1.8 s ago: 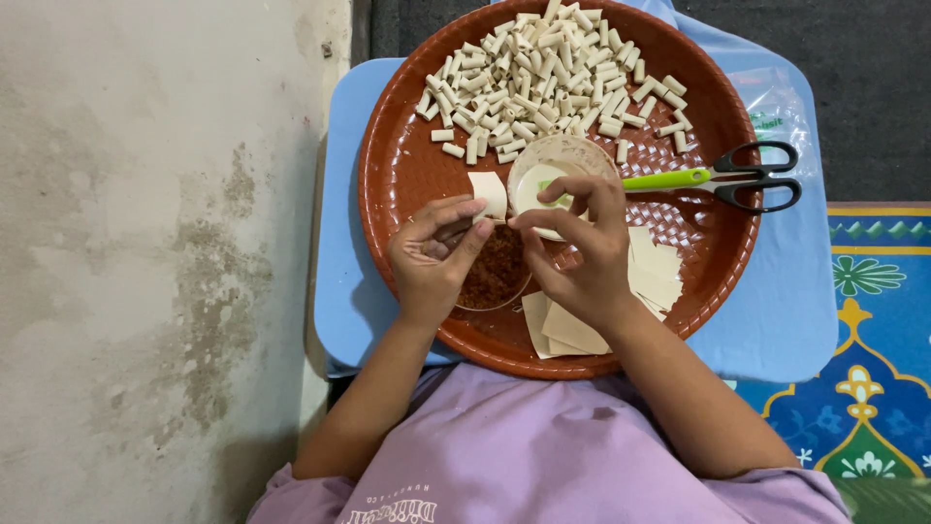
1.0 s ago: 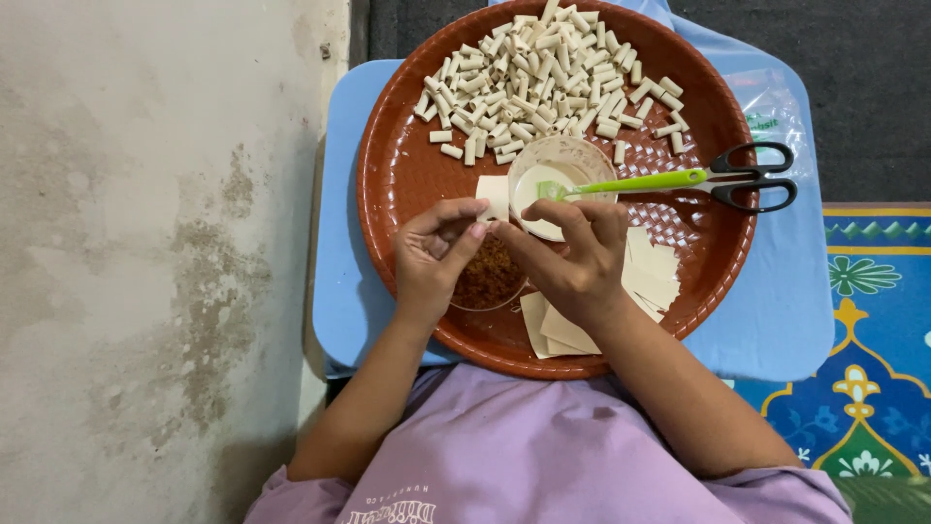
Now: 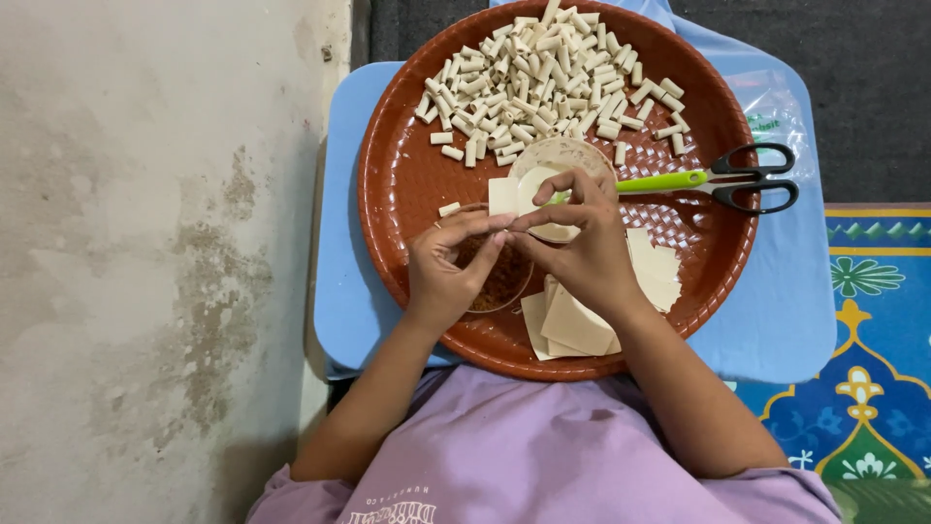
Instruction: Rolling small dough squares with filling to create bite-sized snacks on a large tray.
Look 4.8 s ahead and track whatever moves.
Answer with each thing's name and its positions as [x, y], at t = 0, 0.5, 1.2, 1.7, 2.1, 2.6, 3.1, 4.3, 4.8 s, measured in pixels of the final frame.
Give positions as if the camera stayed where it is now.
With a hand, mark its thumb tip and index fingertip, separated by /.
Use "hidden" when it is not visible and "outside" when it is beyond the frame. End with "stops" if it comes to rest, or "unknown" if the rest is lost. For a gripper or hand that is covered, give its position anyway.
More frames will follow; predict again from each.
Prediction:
small dough wrapper with filling: [503, 199] [489, 199] [487, 198] [498, 206] [494, 206] [493, 204] [501, 223] [483, 214] [498, 221]
left hand: [510, 235]/[511, 220] [494, 225]/[496, 214] [487, 228]/[488, 216] [493, 232]/[465, 177] [490, 228]/[449, 175] [488, 222]/[433, 172] [506, 235]/[446, 174] [478, 226]/[436, 178] [490, 237]/[431, 179]
right hand: [508, 237]/[514, 226] [512, 223]/[514, 212] [520, 214]/[504, 224] [507, 230]/[514, 225] [508, 229]/[528, 223] [509, 226]/[521, 231] [509, 216]/[500, 215] [511, 229]/[499, 223] [503, 231]/[542, 191]

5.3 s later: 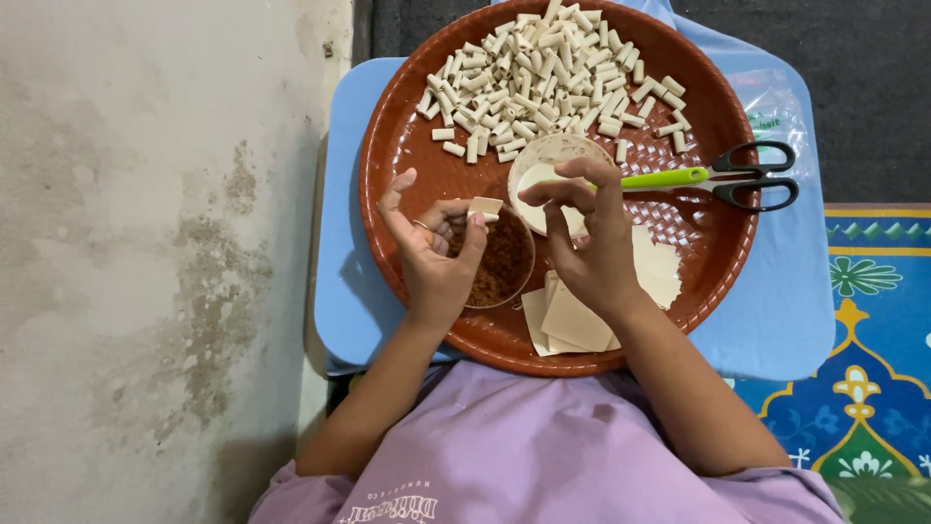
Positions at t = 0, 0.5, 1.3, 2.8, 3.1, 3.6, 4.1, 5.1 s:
small dough wrapper with filling: [484, 210] [504, 215] [518, 231] [498, 194] [502, 194] [511, 195] [505, 163] [520, 175]
green silicone pastry brush: [624, 182] [624, 182] [624, 182] [616, 176] [622, 172] [671, 180] [632, 185] [689, 192]
left hand: [476, 222]/[407, 179] [498, 229]/[421, 175] [503, 238]/[422, 169] [490, 196]/[455, 222] [496, 197]/[465, 231] [505, 206]/[472, 228] [505, 175]/[474, 198] [519, 188]/[492, 204]
right hand: [547, 205]/[561, 170] [512, 227]/[558, 163] [507, 240]/[518, 198] [632, 185]/[614, 186] [643, 174]/[629, 177] [733, 170]/[730, 183] [667, 188]/[662, 182] [783, 188]/[753, 197]

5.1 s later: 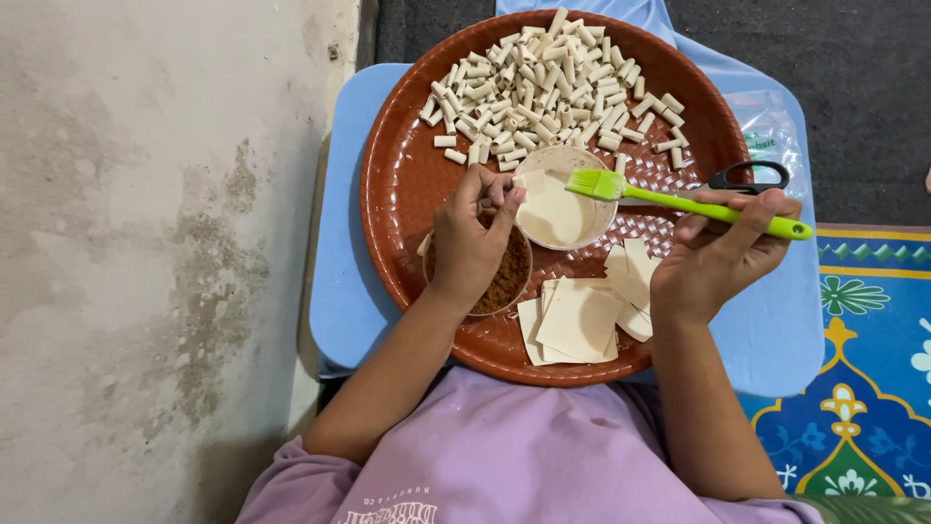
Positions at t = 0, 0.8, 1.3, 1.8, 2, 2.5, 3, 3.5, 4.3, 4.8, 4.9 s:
small dough wrapper with filling: [525, 182] [530, 187] [529, 186] [530, 186] [531, 187] [532, 186] [531, 187] [533, 187] [537, 190] stops
green silicone pastry brush: [688, 205] [677, 203] [663, 208] [675, 206] [658, 209] [680, 211] [663, 221] [671, 214] [666, 220] [673, 214] [660, 223]
right hand: [779, 204]/[749, 213] [768, 220]/[739, 209] [751, 216]/[723, 209] [758, 218]/[733, 212] [739, 216]/[717, 206] [765, 223]/[740, 214] [750, 229]/[722, 220] [741, 221]/[724, 216] [734, 214]/[713, 215] [749, 209]/[726, 212] [733, 211]/[710, 218]

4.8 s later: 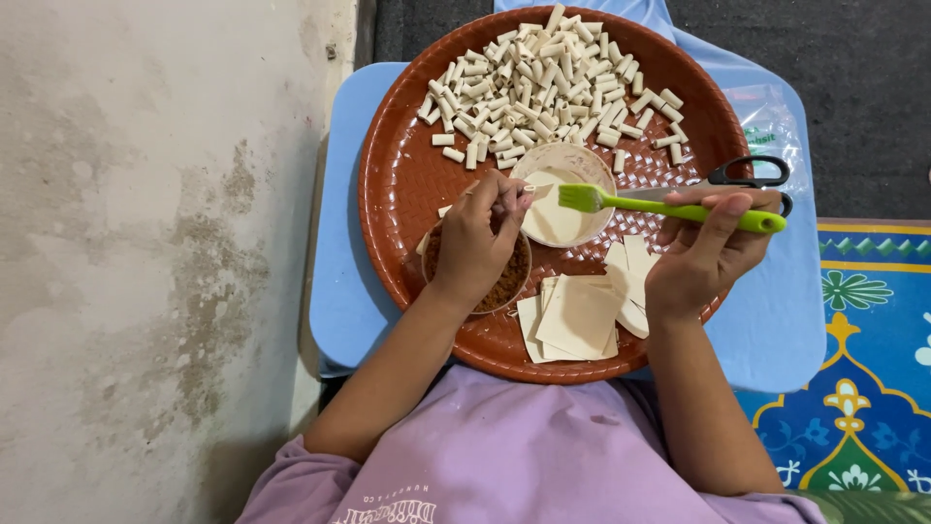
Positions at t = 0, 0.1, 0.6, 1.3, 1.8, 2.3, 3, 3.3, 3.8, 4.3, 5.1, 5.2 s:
small dough wrapper with filling: [535, 192] [534, 192] [537, 190] [539, 209] [537, 214] [545, 208] stops
green silicone pastry brush: [671, 210] [658, 219] [666, 220] [614, 205] [624, 200] stops
left hand: [530, 202]/[507, 210] [529, 200]/[508, 208] [531, 192]/[509, 209] [534, 203]/[499, 198] [535, 210]/[504, 199] [539, 211]/[507, 182] [546, 221]/[508, 186] [540, 218]/[498, 182] [542, 220]/[496, 180] [544, 218]/[493, 178] [536, 210]/[482, 175] [537, 211]/[484, 174]
right hand: [747, 204]/[724, 208] [730, 206]/[708, 213] [755, 215]/[713, 217] [611, 196]/[661, 167] [560, 209]/[549, 223] [561, 206]/[558, 218] [565, 208]/[569, 218] [555, 213]/[570, 192] [546, 220]/[561, 203] [549, 221]/[562, 209] [552, 223]/[550, 204] [565, 222]/[551, 200]

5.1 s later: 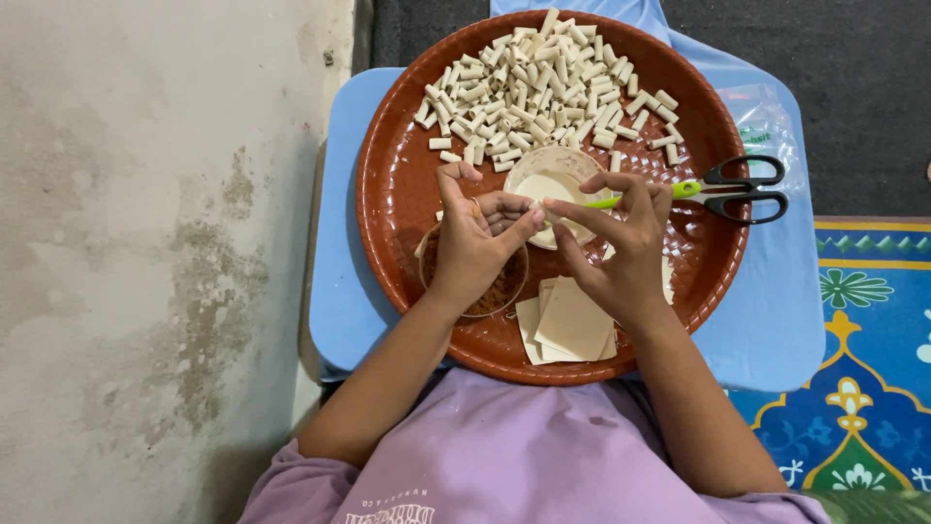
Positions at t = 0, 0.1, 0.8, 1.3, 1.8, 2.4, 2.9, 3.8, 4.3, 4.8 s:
right hand: [550, 224]/[548, 205] [563, 223]/[549, 201] [584, 238]/[538, 203] [602, 235]/[551, 201] [604, 231]/[552, 198] [602, 234]/[547, 197] [611, 227]/[551, 210] [615, 217]/[561, 215] [605, 212]/[546, 204] [600, 218]/[541, 209]

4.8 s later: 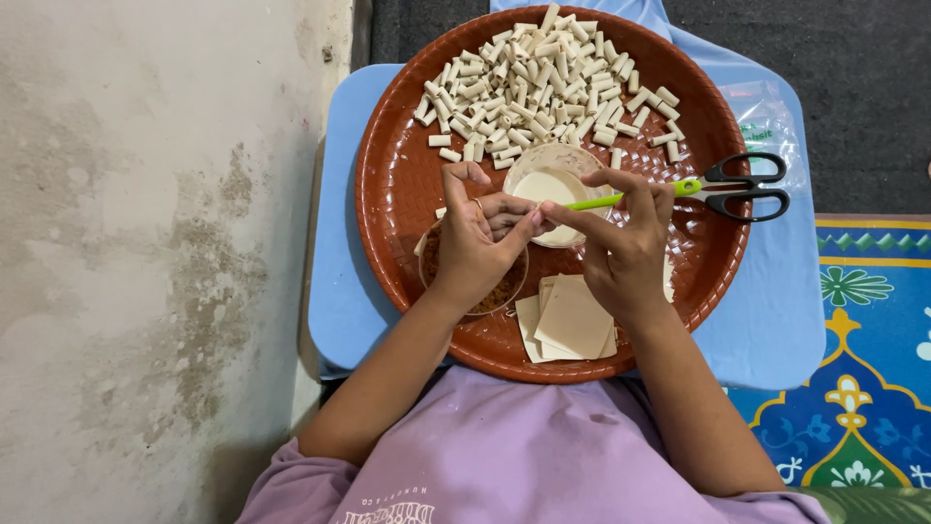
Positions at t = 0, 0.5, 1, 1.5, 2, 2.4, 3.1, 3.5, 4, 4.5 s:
flat dough wrapper strip: hidden hidden hidden hidden hidden hidden [629, 279] [542, 244] [499, 202] [443, 183]
left hand: [536, 213]/[490, 182] [530, 209]/[484, 179] [531, 208]/[491, 179] [541, 222]/[497, 181] [546, 223]/[499, 181] [518, 209]/[479, 174] [544, 234]/[526, 222] [551, 244]/[540, 237] [512, 225]/[514, 217] [448, 208]/[457, 208]
right hand: [600, 215]/[541, 206] [563, 220]/[552, 201] [562, 208]/[564, 203] [569, 207]/[571, 209] [558, 218]/[564, 193] [622, 131]/[630, 134] [643, 303]/[649, 273] [659, 288]/[662, 281] [557, 210]/[589, 153] [503, 265]/[509, 241]

